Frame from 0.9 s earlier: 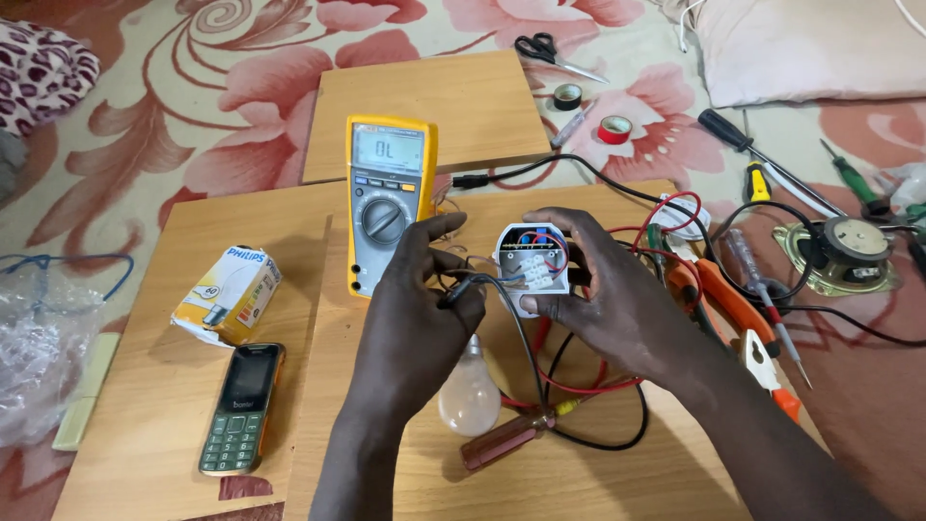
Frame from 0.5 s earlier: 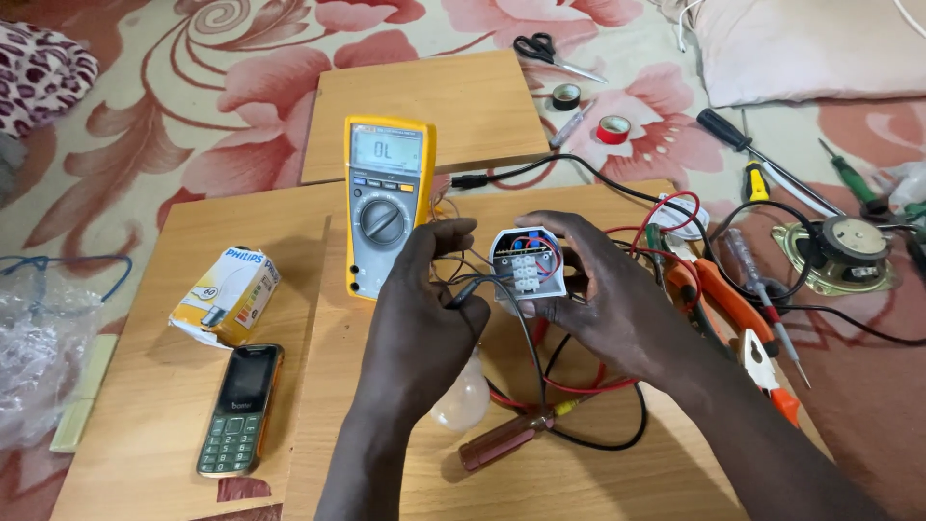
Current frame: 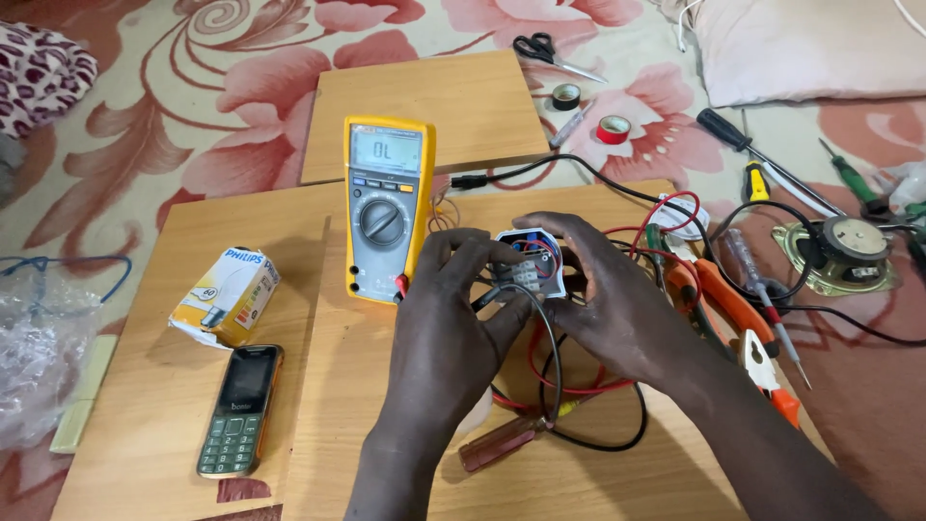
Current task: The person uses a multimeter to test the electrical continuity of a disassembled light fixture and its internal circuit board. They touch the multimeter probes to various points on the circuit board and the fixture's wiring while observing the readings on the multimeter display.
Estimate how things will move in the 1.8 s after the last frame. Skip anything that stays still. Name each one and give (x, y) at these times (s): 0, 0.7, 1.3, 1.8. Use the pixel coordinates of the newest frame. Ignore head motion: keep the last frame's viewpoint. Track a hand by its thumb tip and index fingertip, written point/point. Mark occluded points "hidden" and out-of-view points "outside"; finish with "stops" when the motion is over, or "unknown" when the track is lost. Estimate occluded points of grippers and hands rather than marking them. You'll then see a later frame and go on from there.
white light fixture housing with wires: (531, 265) (524, 273) (518, 276) (511, 272)
left hand: (524, 299)/(521, 257) (505, 264)/(495, 228) (498, 274)/(498, 226) (485, 268)/(489, 249)
right hand: (528, 298)/(516, 226) (516, 311)/(508, 232) (546, 274)/(506, 229) (527, 276)/(538, 254)

